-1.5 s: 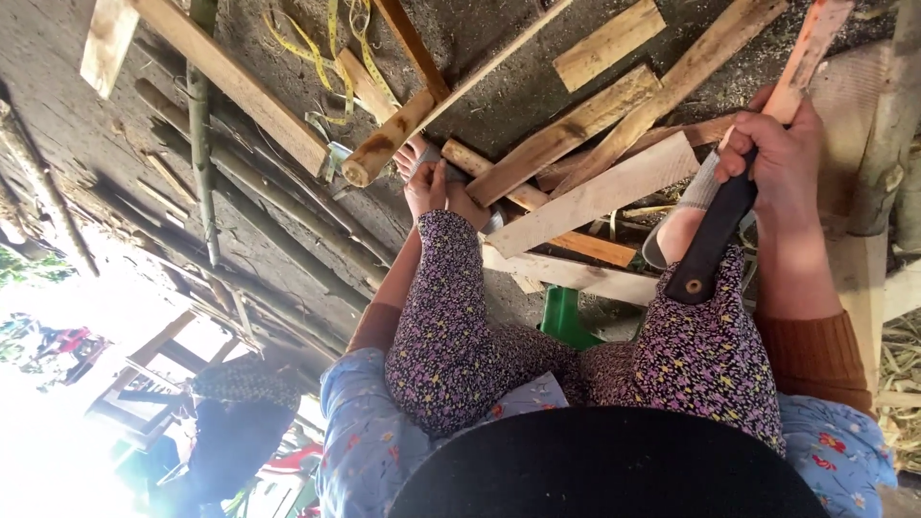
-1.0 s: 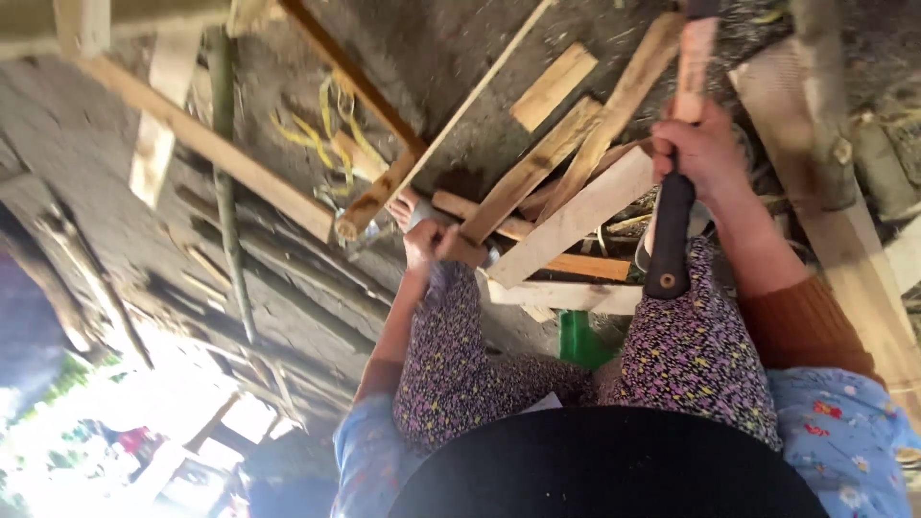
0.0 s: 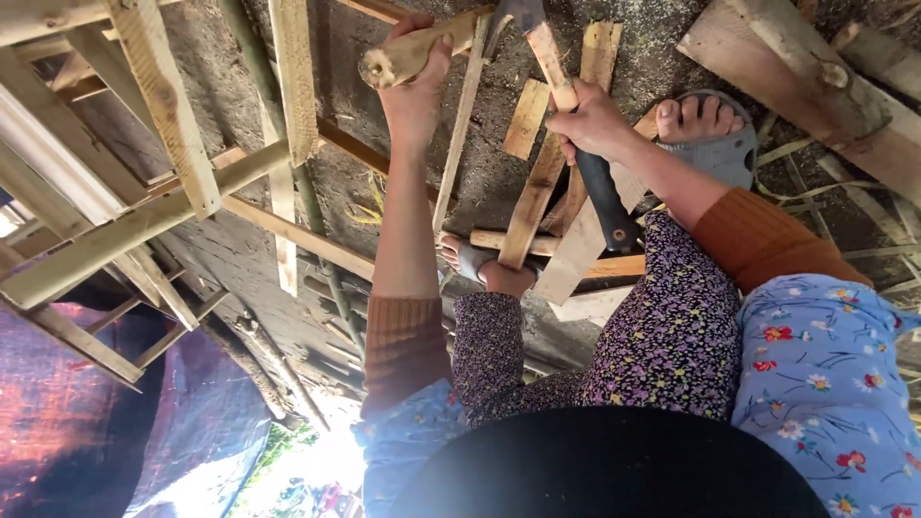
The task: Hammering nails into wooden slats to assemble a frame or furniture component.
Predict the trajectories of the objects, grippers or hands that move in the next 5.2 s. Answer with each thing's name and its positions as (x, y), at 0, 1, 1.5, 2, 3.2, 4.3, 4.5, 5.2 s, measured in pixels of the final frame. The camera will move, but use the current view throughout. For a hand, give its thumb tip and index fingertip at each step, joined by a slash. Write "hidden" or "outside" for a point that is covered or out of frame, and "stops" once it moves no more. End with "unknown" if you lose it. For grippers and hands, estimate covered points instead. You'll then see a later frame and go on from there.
claw hammer with black grip: (578, 127) (587, 115) (583, 125) (560, 159) (626, 94) (614, 72) (621, 59) (603, 72)
left hand: (451, 45)/(426, 17) (451, 50)/(428, 28) (452, 52)/(430, 25) (448, 48)/(440, 38) (450, 42)/(434, 25) (438, 48)/(431, 35) (433, 53)/(430, 43) (438, 56)/(416, 34)
right hand: (551, 128)/(554, 111) (561, 120)/(562, 107) (555, 128)/(558, 114) (529, 122)/(536, 135) (556, 79)/(553, 70) (552, 83)/(540, 71) (561, 69)/(547, 56) (547, 85)/(539, 70)

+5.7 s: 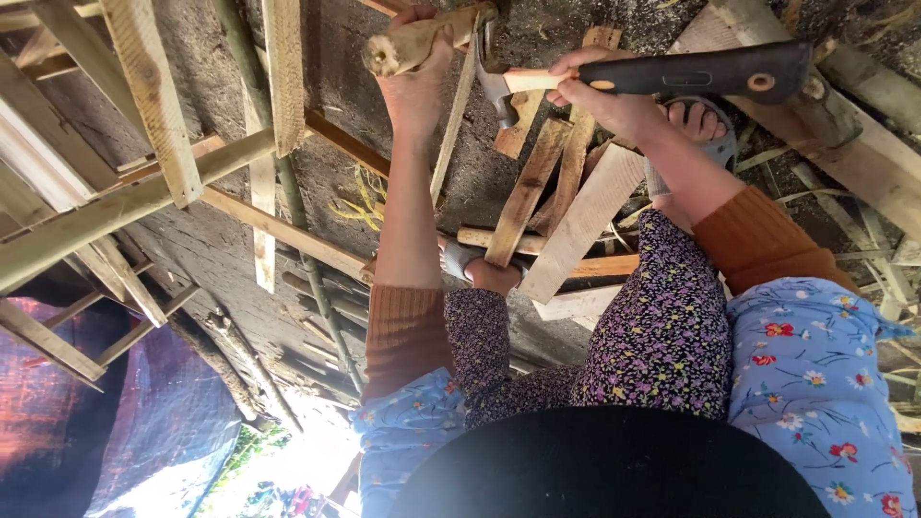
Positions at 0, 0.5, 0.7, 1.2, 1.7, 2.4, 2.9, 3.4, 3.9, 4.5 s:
claw hammer with black grip: (619, 76) (632, 51) (632, 60) (617, 67) (576, 132) (595, 136) (588, 126) (603, 110) (626, 81) (616, 53)
wooden frame of round posts and slats: (304, 115) (310, 119) (311, 120) (311, 124) (310, 125) (311, 124) (304, 126) (307, 129) stops
left hand: (452, 38)/(427, 10) (454, 44)/(436, 17) (453, 45)/(434, 19) (448, 48)/(428, 23) (445, 50)/(425, 27) (446, 52)/(428, 23) (444, 49)/(424, 24) (445, 47)/(424, 27) (443, 49)/(425, 25) (438, 56)/(421, 31)
right hand: (562, 86)/(554, 70) (578, 68)/(571, 54) (575, 72)/(572, 60) (556, 74)/(555, 62) (538, 126)/(539, 108) (558, 127)/(557, 117) (542, 123)/(542, 114) (560, 115)/(551, 103) (577, 99)/(565, 86) (570, 76)/(566, 64)

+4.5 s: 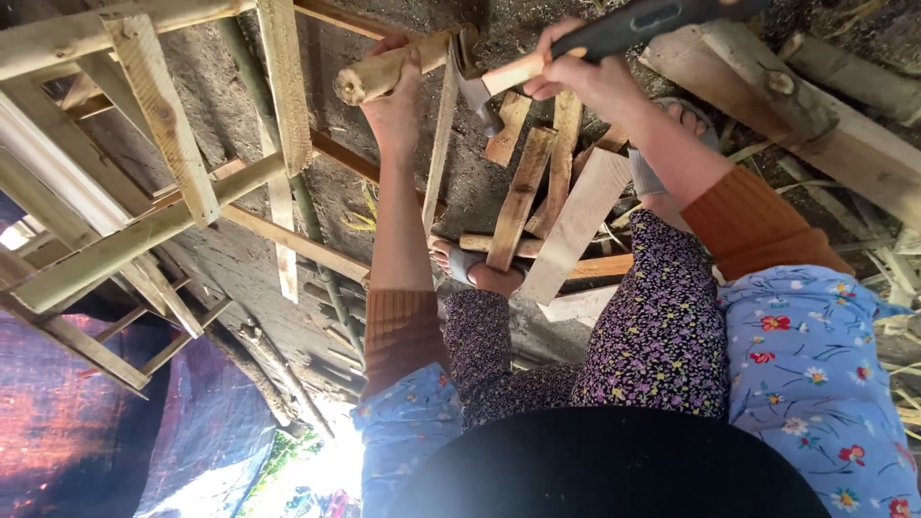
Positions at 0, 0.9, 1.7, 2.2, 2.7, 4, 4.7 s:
claw hammer with black grip: (590, 45) (594, 100) (567, 167) (557, 196) (584, 215) (598, 151) (589, 133)
wooden frame of round posts and slats: (309, 138) (304, 138) (297, 190) (297, 190) (297, 190) (297, 190) (296, 143)
left hand: (421, 57)/(404, 35) (432, 60)/(411, 38) (464, 75)/(378, 27) (475, 275)/(472, 259) (441, 270)/(435, 261) (423, 213)/(362, 161) (405, 78)/(367, 77)
right hand: (547, 70)/(543, 58) (550, 96)/(548, 77) (557, 157)/(550, 153) (545, 181)/(536, 171) (569, 206)/(563, 179) (574, 143)/(575, 120) (558, 130)/(557, 119)

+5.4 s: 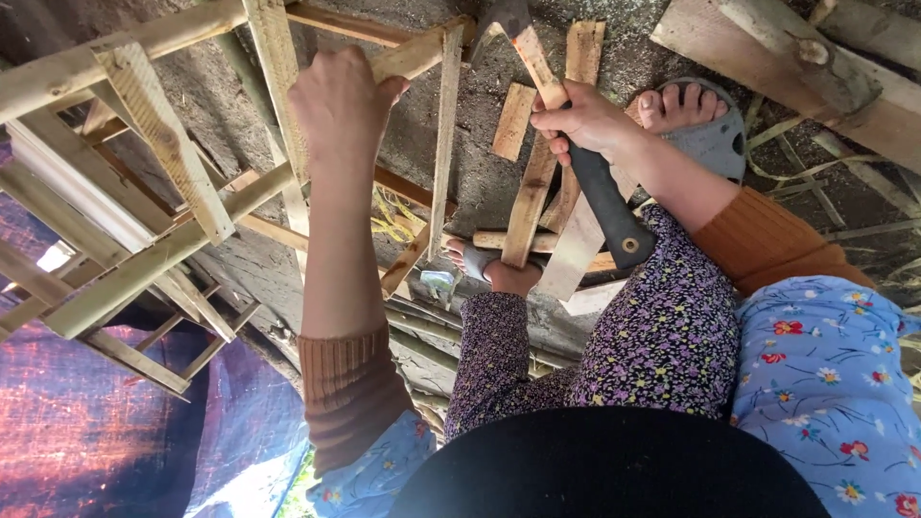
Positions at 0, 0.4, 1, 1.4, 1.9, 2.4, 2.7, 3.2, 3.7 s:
claw hammer with black grip: (567, 129) (566, 133) (538, 147) (535, 139) (554, 134) (554, 126) (560, 127) (557, 126) (578, 145)
wooden frame of round posts and slats: (295, 151) (298, 156) (301, 157) (301, 158) (297, 164) (295, 171) (298, 172) (300, 176) (246, 184)
left hand: (394, 79)/(353, 92) (400, 78)/(358, 90) (399, 71)/(361, 77) (398, 74)/(359, 74) (393, 74)/(355, 76) (394, 79)/(354, 83) (393, 84)/(355, 88) (395, 86)/(359, 95) (440, 123)/(388, 75)
right hand: (534, 125)/(540, 113) (535, 129)/(539, 113) (514, 144)/(518, 93) (512, 138)/(515, 121) (524, 126)/(523, 97) (525, 130)/(528, 111) (536, 138)/(535, 119) (525, 124)/(530, 110) (550, 138)/(558, 133)

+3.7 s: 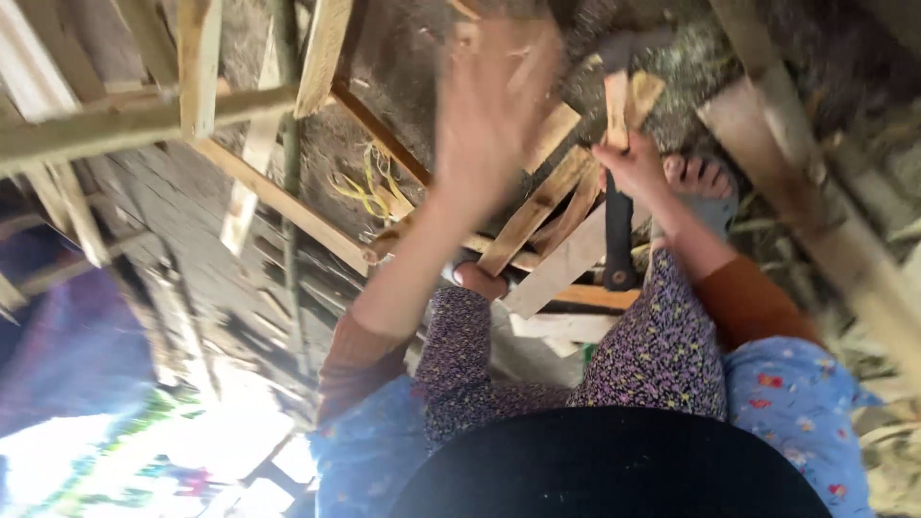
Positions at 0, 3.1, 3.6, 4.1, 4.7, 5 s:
wooden frame of round posts and slats: (328, 86) (420, 156) (426, 156) (388, 164) (378, 189) (381, 185)
right hand: (595, 151)/(602, 149) outside (539, 73)/(541, 62) (482, 149)/(492, 142) (479, 130)/(521, 117) (484, 147)/(499, 131)

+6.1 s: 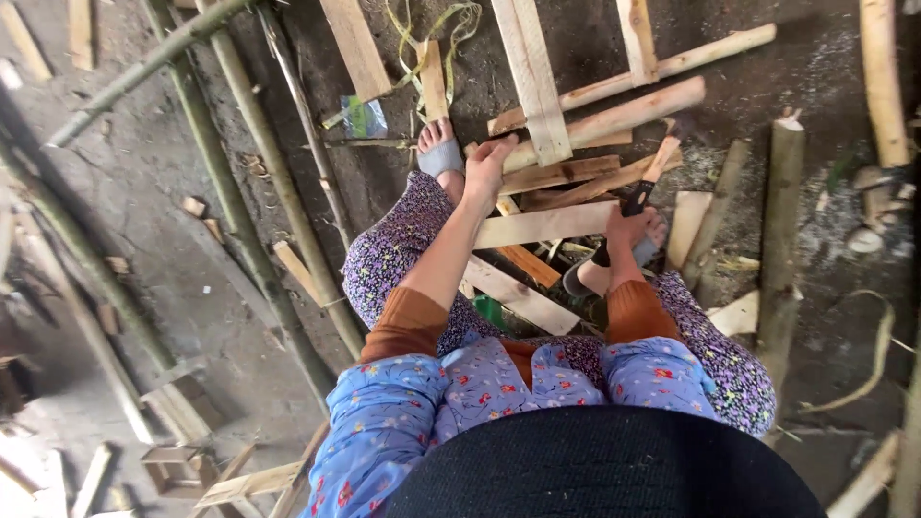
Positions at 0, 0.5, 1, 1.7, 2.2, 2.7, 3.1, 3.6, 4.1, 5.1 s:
claw hammer with black grip: (642, 193) (693, 243) (557, 289) (562, 283) (538, 281) (525, 272) (532, 264) (533, 265) (546, 264) (523, 276)
wooden frame of round posts and slats: (532, 75) (533, 91) (546, 100) (540, 94) (532, 104) (535, 97) (533, 95) (531, 97) (524, 101) (523, 104)
left hand: (514, 137)/(508, 144) (517, 153)/(513, 157) (525, 163)/(520, 166) (525, 164)/(526, 165) (509, 170)/(517, 171) (523, 172)/(520, 173) (519, 173)/(518, 174) (515, 174)/(516, 174) (510, 176)/(512, 179) (508, 174)/(512, 177)
right hand: (626, 205)/(640, 210) (664, 274)/(670, 266) (568, 342)/(567, 336) (558, 329)/(564, 314) (545, 338)/(542, 310) (541, 316)/(541, 299) (549, 296)/(554, 277) (556, 299)/(559, 281) (577, 306)/(578, 286) (555, 318)/(559, 312)

